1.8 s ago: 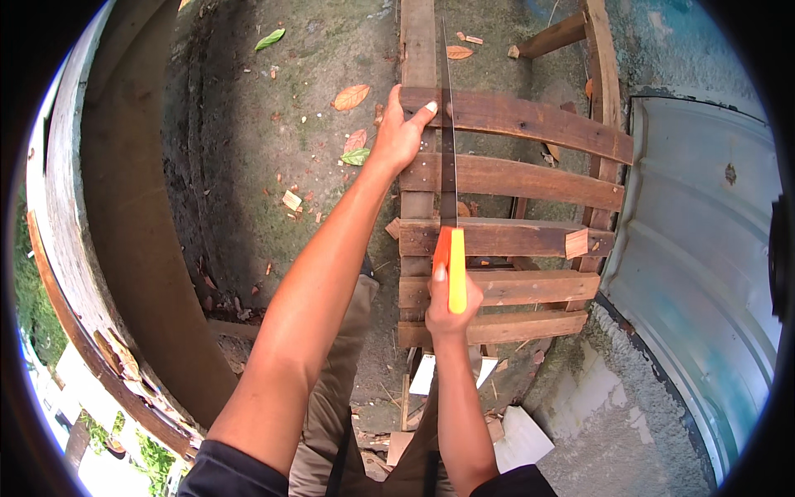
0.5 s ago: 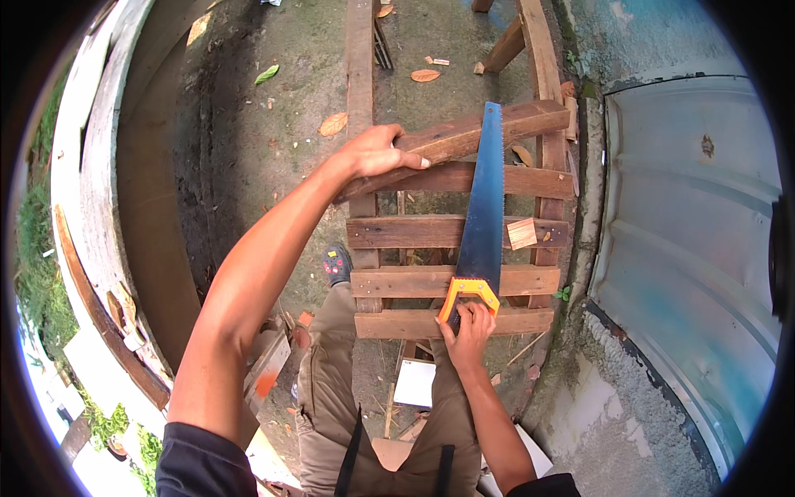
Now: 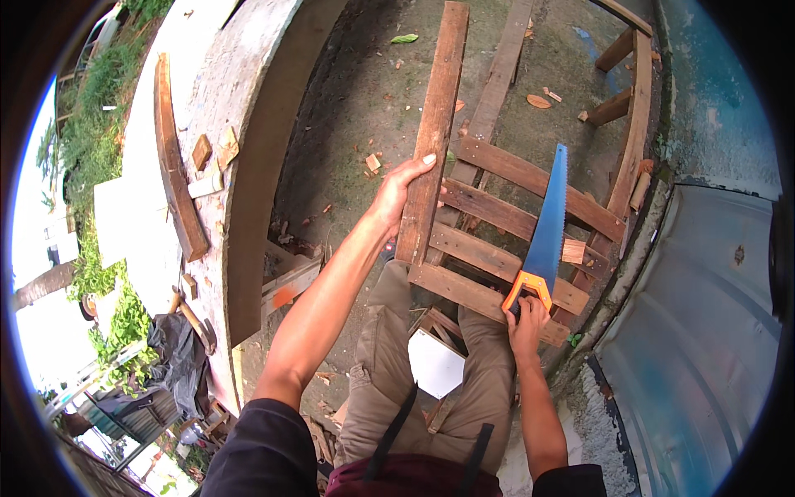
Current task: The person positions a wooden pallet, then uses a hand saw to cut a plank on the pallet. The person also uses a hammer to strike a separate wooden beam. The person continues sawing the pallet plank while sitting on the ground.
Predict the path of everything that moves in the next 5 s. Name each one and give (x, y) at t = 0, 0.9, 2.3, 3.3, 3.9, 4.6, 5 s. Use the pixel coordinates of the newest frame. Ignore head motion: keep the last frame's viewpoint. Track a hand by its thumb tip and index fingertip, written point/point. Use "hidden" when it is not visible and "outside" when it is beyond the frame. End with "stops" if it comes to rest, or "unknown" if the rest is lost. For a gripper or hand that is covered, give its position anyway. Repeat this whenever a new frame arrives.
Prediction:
hand saw with orange handle: (544, 242) (505, 266) stops
thick brown wooden plank: (436, 124) (198, 245) (154, 370) (130, 406) (133, 433) (135, 411) (142, 407)
claw hammer with wooden handle: (194, 323) (194, 323) (216, 354) (189, 372) (181, 371) (213, 313) (188, 290)
left hand: (430, 156)/(438, 167) (258, 354)/(244, 328) (178, 418)/(186, 389) (142, 422)/(145, 400) (140, 439)/(142, 421) (134, 414)/(145, 401) (142, 400)/(154, 399)
right hand: (506, 313)/(520, 297) (353, 289)/(356, 272) (233, 340)/(232, 337) (206, 359)/(202, 358) (204, 362)/(191, 353) (230, 318)/(235, 298) (209, 298)/(208, 274)

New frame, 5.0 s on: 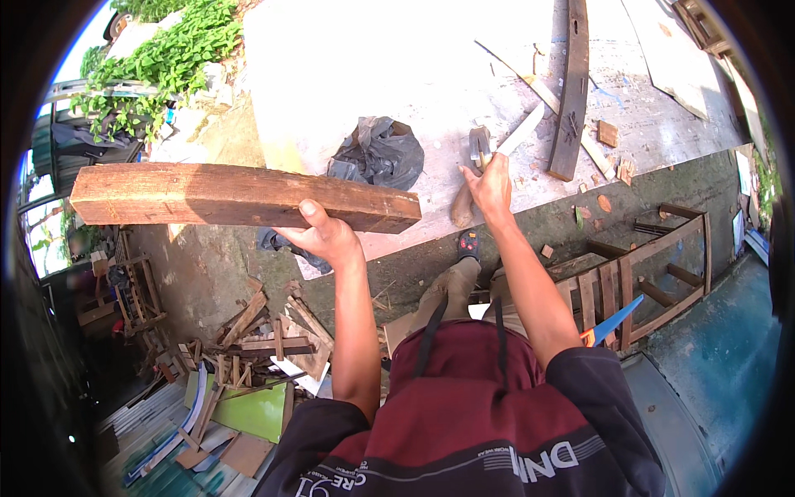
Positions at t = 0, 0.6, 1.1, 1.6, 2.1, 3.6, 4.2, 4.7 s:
thick brown wooden plank: (246, 196) (284, 191) (336, 205) (328, 210) (332, 225) (367, 86) (393, 84) (340, 56)
claw hammer with wooden handle: (483, 155) (481, 167) (488, 226) (477, 227) (484, 223) (496, 227) (497, 243) (523, 274)
left hand: (301, 200)/(268, 196) (344, 193)/(299, 186) (426, 205)/(394, 192) (442, 208)/(419, 195) (444, 212)/(421, 200) (427, 159)/(400, 125) (435, 124)/(419, 105) (392, 108)/(382, 81)
right hand: (466, 171)/(493, 160) (474, 181)/(492, 162) (477, 234)/(490, 222) (472, 237)/(482, 219) (476, 234)/(485, 217) (498, 259)/(510, 219) (508, 283)/(504, 243) (513, 291)/(515, 260)

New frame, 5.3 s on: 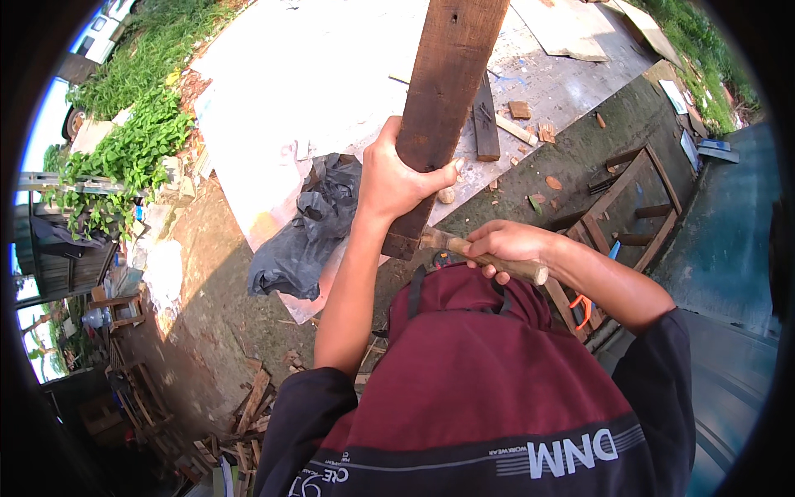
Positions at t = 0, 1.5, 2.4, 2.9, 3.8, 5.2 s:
thick brown wooden plank: (445, 87) (358, 116) (415, 120) (401, 123) (348, 157) (359, 182)
claw hammer with wooden handle: (470, 251) (487, 273) (485, 276) (503, 288) (466, 202) (411, 199)
left hand: (456, 164)/(421, 127) (394, 154)/(384, 143) (438, 170)/(420, 154) (414, 169)/(416, 158) (390, 227)/(394, 194) (387, 228)/(370, 210)
right hand: (463, 252)/(462, 259) (483, 283)/(477, 282) (487, 298)/(475, 253) (515, 311)/(484, 270) (467, 225)/(464, 179) (469, 235)/(474, 237)

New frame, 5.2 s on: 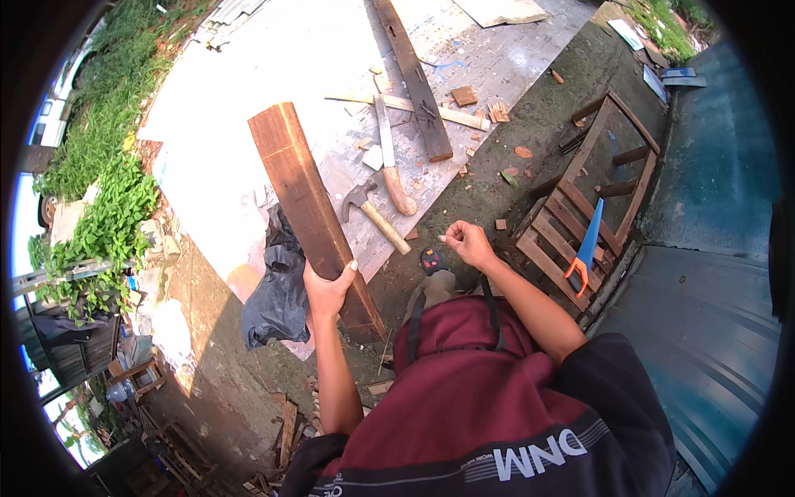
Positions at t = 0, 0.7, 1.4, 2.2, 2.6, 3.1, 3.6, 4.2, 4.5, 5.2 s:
hand saw with orange handle: (588, 248) (588, 248) (591, 253) (614, 345) (628, 326) (625, 316) (632, 304) (617, 309) (614, 323) (580, 330)
thick brown wooden plank: (317, 224) (558, 256) (570, 256) (566, 284) (572, 282) (565, 283) (571, 283) (576, 279) (574, 273) (560, 271)
left hand: (355, 262)/(334, 247) (527, 289)/(525, 258) (543, 254)/(553, 235) (556, 282)/(567, 270) (570, 293)/(579, 272) (577, 274)/(570, 257) (578, 288)/(579, 268) (575, 291)/(591, 281) (568, 284)/(587, 274) (576, 301)/(586, 281)
right hand: (444, 238)/(450, 239) (565, 330)/(574, 318) (553, 292)/(562, 284) (577, 379)/(573, 381) (589, 361)/(587, 364) (588, 352)/(586, 357) (602, 346)/(594, 350) (612, 318)/(612, 318) (599, 338)/(595, 336) (559, 341)/(556, 341)

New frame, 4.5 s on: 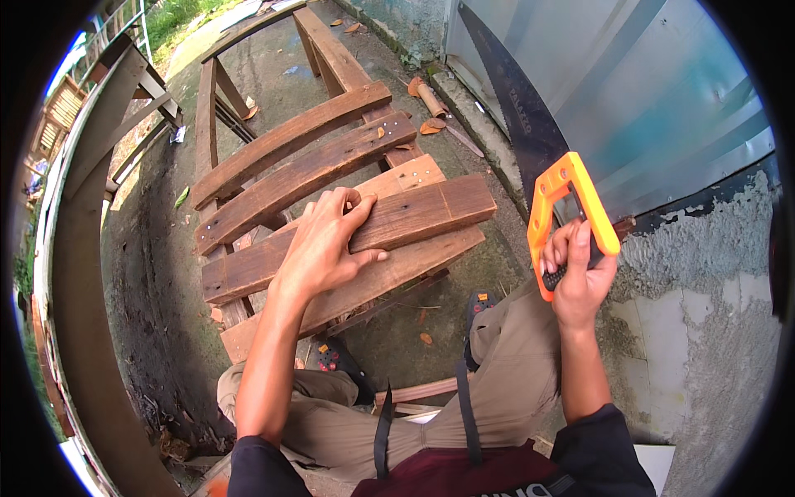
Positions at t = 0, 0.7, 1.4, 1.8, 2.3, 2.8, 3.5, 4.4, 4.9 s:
hand saw with orange handle: (537, 149) (487, 318) (478, 353) (488, 360) (482, 315) (479, 297) (486, 331) (492, 327) (483, 305)
thick brown wooden plank: (352, 236) (340, 273) (336, 280) (340, 284) (340, 279) (346, 275) (352, 289) stops
left hand: (379, 262)/(372, 198) (441, 249)/(399, 202) (424, 233)/(388, 219) (426, 238)/(388, 223) (425, 231)/(382, 226) (427, 233)/(386, 228) (410, 226)/(397, 235) (421, 238)/(389, 238) (421, 228)/(392, 232)
right hand: (574, 226)/(563, 236) (510, 378)/(509, 373) (491, 407)/(499, 402) (495, 412)/(506, 415) (494, 376)/(496, 377) (488, 363)/(492, 365) (516, 407)/(515, 399) (499, 405)/(509, 402) (498, 381)/(506, 385)

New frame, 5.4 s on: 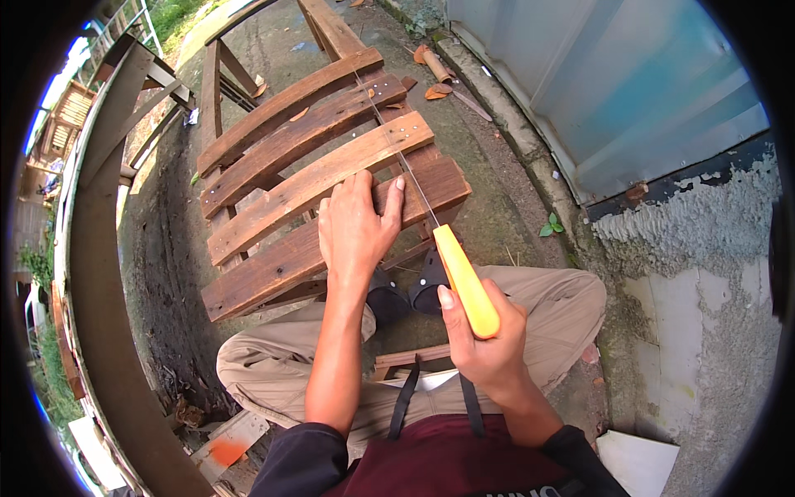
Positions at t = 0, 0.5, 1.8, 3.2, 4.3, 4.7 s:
hand saw with orange handle: (426, 209) (433, 219) (418, 185) (412, 160) (442, 147) (460, 188)
thick brown wooden plank: (335, 239) (337, 240) (323, 246) (312, 211) (337, 195) (340, 198)
left hand: (397, 190)/(369, 200) (384, 183)/(369, 194) (410, 230)/(362, 193) (398, 187)/(344, 158) (430, 179)/(377, 142) (426, 180)/(373, 146)
right hand: (443, 313)/(464, 324) (449, 311)/(471, 327) (449, 273)/(454, 262) (432, 233)/(436, 232) (470, 227)/(472, 232) (489, 278)/(488, 277)

